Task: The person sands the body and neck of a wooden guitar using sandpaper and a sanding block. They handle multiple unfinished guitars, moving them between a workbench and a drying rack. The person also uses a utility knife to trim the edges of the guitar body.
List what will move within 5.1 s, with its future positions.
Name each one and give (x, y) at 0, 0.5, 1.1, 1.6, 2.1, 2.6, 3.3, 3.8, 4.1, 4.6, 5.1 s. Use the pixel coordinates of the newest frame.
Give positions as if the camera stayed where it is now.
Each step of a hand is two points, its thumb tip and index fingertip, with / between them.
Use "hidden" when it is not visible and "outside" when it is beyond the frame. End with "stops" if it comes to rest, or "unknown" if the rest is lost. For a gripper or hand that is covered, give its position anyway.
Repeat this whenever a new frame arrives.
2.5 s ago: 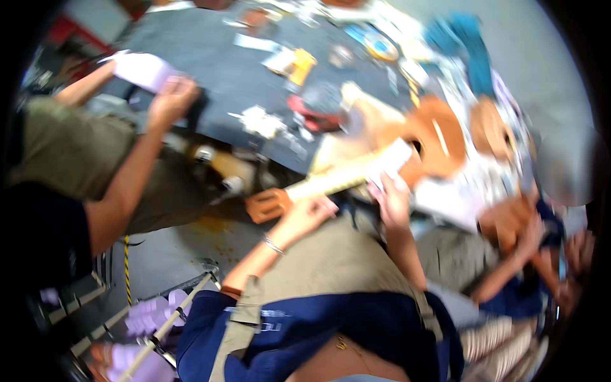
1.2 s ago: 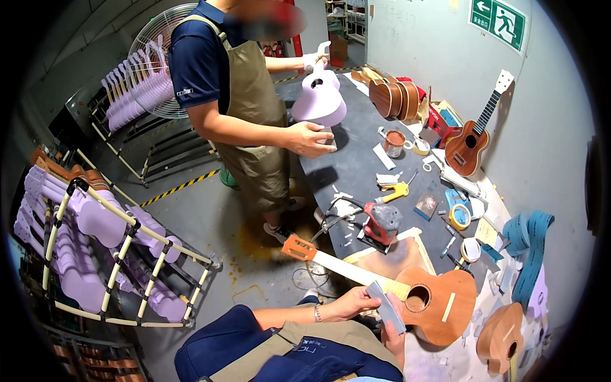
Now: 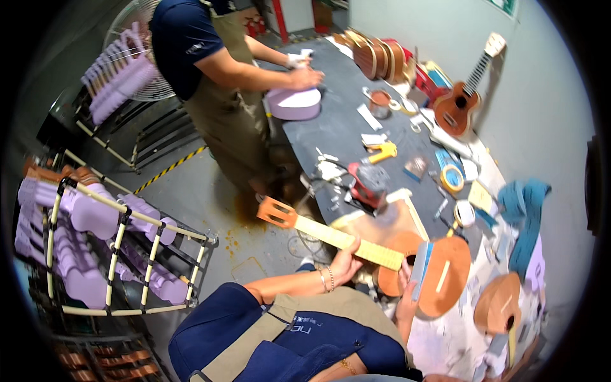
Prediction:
wooden guitar with taped fretboard: (401, 261) (416, 250) (422, 247) (422, 257) (421, 273) (413, 276) (409, 273) (397, 276) (377, 280) (361, 276) (359, 274)
light blue folded sandpaper: (420, 269) (431, 258) (430, 251) (427, 248) (407, 226) (394, 249) (431, 257) (432, 250) (428, 262) (384, 291) (379, 302)
left hand: (355, 236)/(366, 240) (413, 158)/(427, 175) (396, 121)/(413, 144) (365, 141)/(381, 167) (345, 182)/(368, 203) (319, 198)/(341, 215) (326, 203)/(336, 216) (313, 238)/(307, 234) (276, 248)/(280, 251) (262, 234)/(271, 243) (261, 228)/(271, 239)
right hand: (417, 280)/(425, 261) (426, 271)/(431, 253) (415, 271)/(425, 249) (412, 274)/(418, 246) (394, 271)/(396, 223) (391, 266)/(407, 242) (402, 269)/(420, 246) (420, 257)/(437, 241) (421, 265)/(432, 252) (362, 306)/(383, 286) (347, 316)/(375, 297)

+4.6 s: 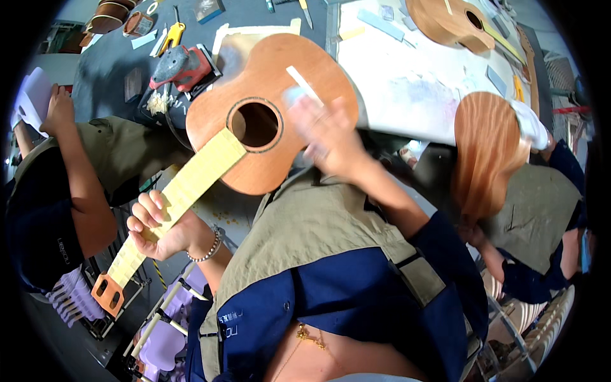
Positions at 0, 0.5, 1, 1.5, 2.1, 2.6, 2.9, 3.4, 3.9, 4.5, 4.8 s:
wooden guitar with taped fretboard: (235, 141) (233, 141) (234, 142) (233, 141) (229, 139) (211, 135) (213, 130) (229, 130) (235, 131) (216, 122) (154, 179)
light blue folded sandpaper: (304, 113) (312, 128) (324, 53) (286, 133) (291, 142) (250, 159) (246, 165) (303, 157) (345, 112) (408, 39) (254, 32)
left hand: (132, 235)/(143, 230) (129, 232)/(142, 227) (128, 237)/(139, 229) (128, 234)/(142, 228) (123, 221)/(136, 216) (113, 217)/(128, 209) (110, 219)/(126, 211) (116, 226)/(130, 216) (117, 221)/(130, 215) (38, 235)/(46, 181) (43, 288)/(67, 177)
right hand: (303, 149)/(297, 111) (303, 172)/(303, 128) (310, 72)/(310, 46) (299, 162)/(294, 117) (299, 175)/(286, 133) (279, 156)/(246, 168) (280, 164)/(241, 166) (332, 172)/(300, 155) (335, 139)/(337, 103) (405, 54)/(401, 22) (299, 94)/(250, 49)

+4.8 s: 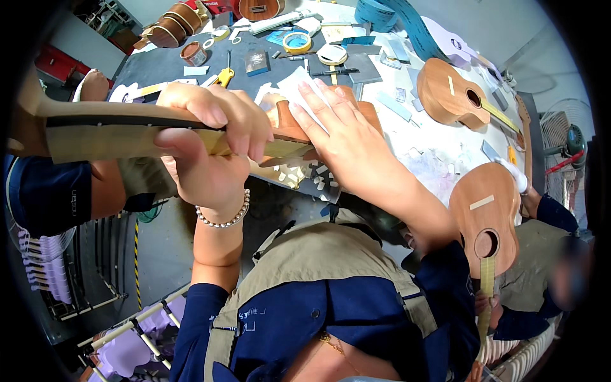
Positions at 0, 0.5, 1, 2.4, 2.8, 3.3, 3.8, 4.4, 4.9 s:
wooden guitar with taped fretboard: (286, 134) (258, 140) (261, 129) (248, 185) (251, 199) (247, 207) (258, 210) (242, 186) (266, 118)
light blue folded sandpaper: (305, 97) (308, 107) (353, 118) (263, 138) (305, 129) (302, 130) (298, 131) (304, 112) (313, 88)
left hand: (148, 155)/(221, 117) (132, 199)/(184, 158) (122, 196)/(174, 154) (198, 214)/(204, 211) (207, 223)/(210, 213) (219, 218)/(223, 207) (227, 229)/(229, 217) (178, 208)/(180, 213) (232, 102)/(216, 105)
right hand: (324, 147)/(301, 108) (306, 155)/(304, 95) (322, 163)/(350, 98) (280, 187)/(253, 148) (329, 133)/(313, 136) (280, 171)/(269, 135) (314, 139)/(299, 135) (336, 115)/(313, 125) (334, 109)/(307, 80)

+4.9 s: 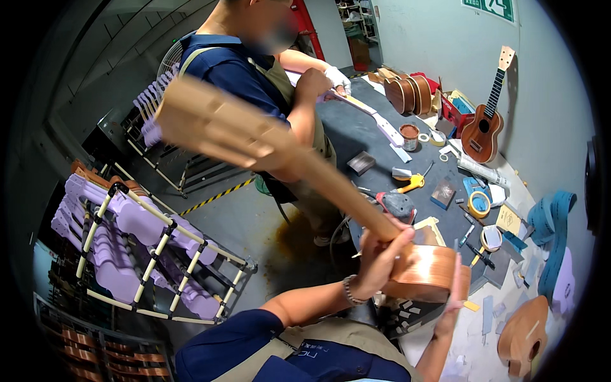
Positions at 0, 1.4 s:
wooden guitar with taped fretboard: (417, 267) (445, 276)
left hand: (410, 234)/(401, 225) (473, 238)/(465, 219)
right hand: (453, 303)/(460, 258) (438, 293)/(488, 259)

